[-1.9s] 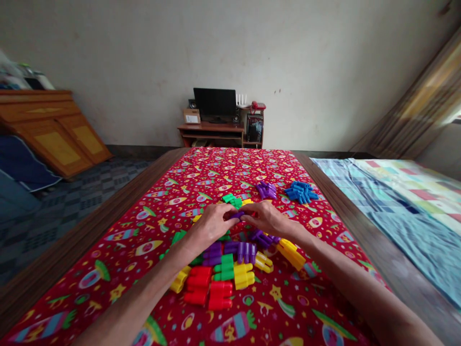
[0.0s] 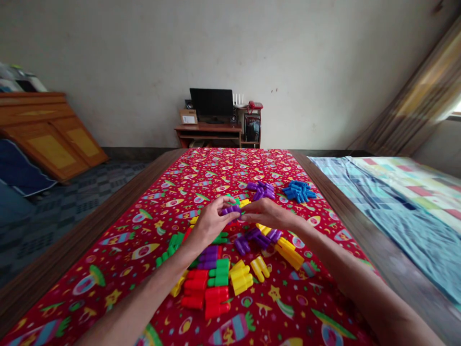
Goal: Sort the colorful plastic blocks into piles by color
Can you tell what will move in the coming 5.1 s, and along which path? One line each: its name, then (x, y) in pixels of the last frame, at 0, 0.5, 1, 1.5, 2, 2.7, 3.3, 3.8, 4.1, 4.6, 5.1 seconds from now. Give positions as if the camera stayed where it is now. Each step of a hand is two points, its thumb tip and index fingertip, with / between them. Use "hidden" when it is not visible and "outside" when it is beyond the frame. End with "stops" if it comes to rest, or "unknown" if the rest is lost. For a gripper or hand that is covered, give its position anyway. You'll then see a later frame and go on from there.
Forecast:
purple block: (230, 210) (245, 196) (268, 192) hidden hidden hidden hidden hidden hidden hidden hidden
purple block: (242, 246) (242, 246) (240, 234) (252, 189) (271, 195) hidden hidden hidden hidden hidden hidden
purple block: (252, 234) (252, 234) (252, 234) (252, 234) (244, 223) (267, 193) hidden hidden hidden hidden hidden
purple block: (262, 240) (262, 240) (262, 240) (262, 240) (262, 240) (262, 240) (260, 242) (250, 214) (274, 198) hidden hidden
yellow block: (264, 226) (264, 226) (264, 226) (264, 226) (264, 226) (264, 226) (264, 226) (264, 226) (264, 226) (252, 230) (267, 222)
left hand: (241, 214)/(236, 205) (237, 208)/(239, 205) (241, 240)/(245, 230) (240, 220)/(244, 197) (244, 227)/(252, 215) (256, 244)/(265, 236) (256, 249)/(255, 238) (242, 218)/(243, 211) (251, 227)/(256, 215) (251, 236)/(248, 240) (209, 244)/(214, 232)
right hand: (244, 217)/(247, 224) (250, 198)/(253, 207) (270, 186)/(264, 190) (254, 196)/(259, 205) (267, 190)/(263, 191) (268, 191)/(266, 186) (265, 218)/(267, 224) (258, 215)/(255, 215) (273, 190)/(276, 195) (270, 197)/(273, 203) (267, 231)/(263, 229)

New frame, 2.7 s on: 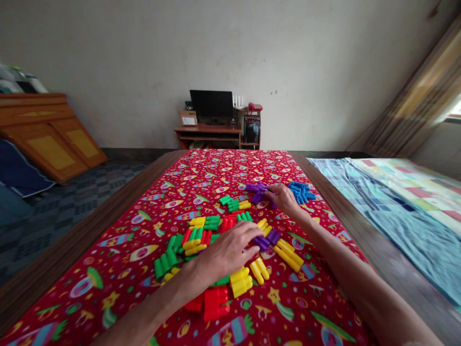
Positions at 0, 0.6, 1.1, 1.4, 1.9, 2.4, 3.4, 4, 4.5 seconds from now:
purple block: (261, 242) (260, 244) (250, 215) (274, 200) hidden hidden hidden hidden hidden
purple block: (208, 260) (208, 260) (208, 260) (208, 260) (208, 260) (208, 260) (225, 230) (229, 217) (234, 222)
yellow block: (263, 227) (263, 227) (263, 227) (263, 227) (252, 232) (267, 227) stops
left hand: (256, 247)/(264, 238) (255, 251)/(255, 240) (242, 220)/(242, 213) (251, 228)/(256, 216) (250, 237)/(248, 242) (209, 246)/(214, 234) (229, 220)/(230, 218) (226, 210)/(233, 204) (230, 215)/(237, 214)
right hand: (267, 192)/(266, 187) (265, 220)/(267, 226) (258, 217)/(255, 217) (273, 192)/(276, 196) (270, 198)/(272, 204) (267, 233)/(263, 230) (234, 232)/(228, 224) (230, 219)/(234, 227) (232, 229)/(229, 222)

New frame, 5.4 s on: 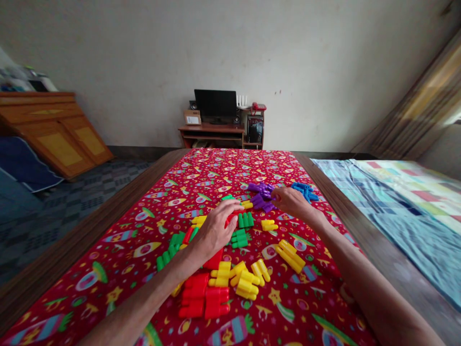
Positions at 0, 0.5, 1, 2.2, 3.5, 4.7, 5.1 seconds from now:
purple block: (267, 204) (258, 196) (256, 188) hidden hidden hidden hidden
green block: (235, 205) (235, 205) (235, 205) (235, 205) (235, 205) (230, 205) (242, 220)
yellow block: (246, 205) (246, 205) (246, 205) (246, 205) (246, 205) (241, 204) (253, 229)
left hand: (236, 215)/(245, 210) (235, 215)/(245, 210) (236, 216)/(245, 211) (227, 212)/(237, 209) (226, 212)/(232, 207) (233, 212)/(235, 202) (241, 229)/(250, 220)
right hand: (274, 200)/(271, 199) (254, 209)/(251, 192) (254, 195)/(252, 183) (244, 188)/(246, 184) (253, 197)/(248, 193) (297, 204)/(292, 205) (257, 225)/(252, 224)

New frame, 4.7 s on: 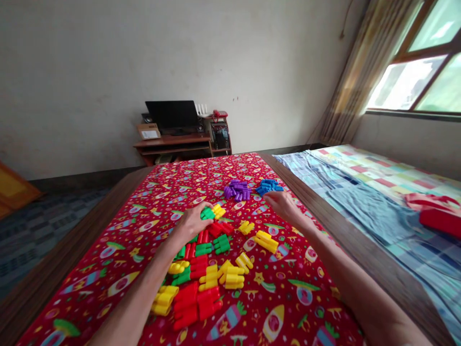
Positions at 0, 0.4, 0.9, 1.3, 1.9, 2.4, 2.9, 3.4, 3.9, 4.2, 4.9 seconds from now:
green block: (207, 213) (220, 224) (228, 225) (278, 209) (278, 209) hidden hidden hidden hidden hidden hidden
green block: hidden (203, 209) (203, 209) (205, 208) (230, 221) (276, 206) hidden hidden hidden hidden hidden
green block: (221, 244) (221, 244) (221, 244) (221, 244) (221, 244) (224, 241) (232, 225) (276, 206) hidden hidden hidden
green block: hidden hidden hidden hidden hidden hidden (193, 234) (193, 234) (193, 234) (198, 226) (280, 208)
yellow block: (218, 210) (233, 230) (238, 249) stops
left hand: (211, 220)/(212, 210) (221, 232)/(228, 222) (229, 231)/(229, 220) (203, 218)/(205, 209) (231, 224)/(227, 218) (218, 251)/(225, 239) (225, 227)/(230, 226) (198, 221)/(200, 215) (191, 243)/(194, 228) (204, 229)/(203, 219) (179, 243)/(179, 231)
right hand: (265, 198)/(262, 200) (235, 225)/(231, 225) (233, 225)/(232, 229) (277, 202)/(280, 209) (236, 220)/(231, 216) (277, 201)/(276, 205) (248, 216)/(252, 223) (285, 200)/(277, 199) (278, 200)/(272, 203) (254, 217)/(251, 222) (292, 213)/(289, 214)

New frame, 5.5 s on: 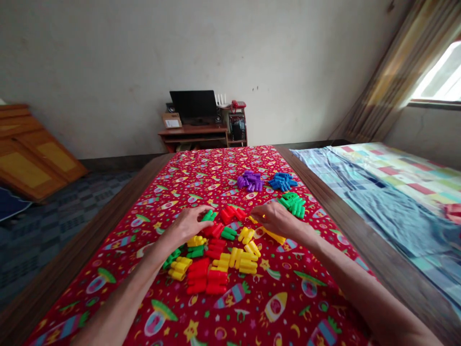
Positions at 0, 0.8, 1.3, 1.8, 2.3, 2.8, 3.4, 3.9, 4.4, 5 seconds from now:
green block: (229, 234) (229, 234) (229, 234) (237, 247) (280, 199) hidden hidden hidden hidden hidden
green block: (209, 217) (277, 200) hidden hidden hidden hidden hidden hidden hidden hidden
green block: hidden hidden hidden hidden hidden (181, 240) (181, 240) (188, 237) (203, 219) (218, 219)
green block: (169, 256) (169, 256) (169, 256) (169, 256) (169, 256) (169, 256) (169, 256) (186, 248) (200, 242) (202, 239)
long yellow block: (274, 235) (274, 235) (274, 235) (274, 235) (274, 235) (274, 235) (274, 235) (257, 245) (238, 255) (241, 253)
yellow block: (197, 241) hidden hidden hidden (187, 243) (209, 224) (214, 211) stops
yellow block: (198, 214) (198, 214) (198, 214) (198, 214) (198, 214) (198, 214) (198, 214) (198, 214) (203, 209) (206, 207)
yellow block: (179, 268) (179, 268) (179, 268) (179, 268) (179, 268) (179, 268) (179, 268) (187, 268) (191, 266) (191, 266)
left hand: (213, 223)/(214, 212) (227, 239)/(229, 231) (222, 228)/(224, 221) (193, 243)/(201, 231) (197, 231)/(202, 230) (213, 213)/(209, 210) (188, 229)/(189, 216) (188, 246)/(190, 226) (205, 228)/(204, 213) (218, 223)/(221, 215)
right hand: (256, 217)/(258, 225) (279, 200)/(278, 203) (268, 208)/(268, 215) (239, 250)/(231, 251) (278, 195)/(276, 192) (301, 195)/(299, 196) (260, 215)/(256, 211) (261, 225)/(254, 213) (226, 232)/(218, 224) (225, 228)/(221, 219)

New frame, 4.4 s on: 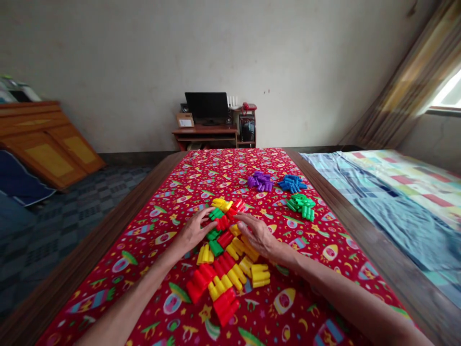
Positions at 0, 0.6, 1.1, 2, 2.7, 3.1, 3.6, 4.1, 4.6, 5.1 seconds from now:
green block: (216, 213) (231, 214) (304, 195) hidden hidden hidden hidden hidden hidden hidden
green block: (213, 234) (214, 232) (215, 230) (240, 227) (305, 201) hidden hidden hidden hidden hidden
green block: (215, 248) (215, 248) (215, 248) (215, 248) (215, 248) (215, 248) (215, 248) (224, 233) (284, 186) hidden
yellow block: (260, 276) (260, 276) (260, 276) (260, 276) (260, 276) (260, 276) (260, 276) (260, 276) (262, 273) (248, 265)
yellow block: (205, 255) (205, 255) (205, 255) hidden (206, 258) (212, 225) (210, 236) (200, 253) stops
red block: (200, 283) (200, 283) (200, 283) (200, 283) (200, 283) (200, 283) (200, 283) (200, 283) (200, 274) (188, 251)
left hand: (217, 221)/(216, 208) (230, 217)/(233, 211) (215, 236)/(218, 226) (237, 225)/(237, 212) (209, 252)/(219, 241) (218, 217)/(215, 212) (217, 227)/(220, 224) (225, 238)/(223, 239) (266, 298)/(277, 262) (245, 248)/(252, 239)
right hand: (238, 226)/(230, 219) (237, 222)/(233, 214) (306, 192)/(307, 197) (245, 234)/(234, 223) (308, 189)/(317, 204) (286, 192)/(289, 203) (244, 235)/(239, 236) (241, 238)/(233, 231) (287, 190)/(284, 186) unknown

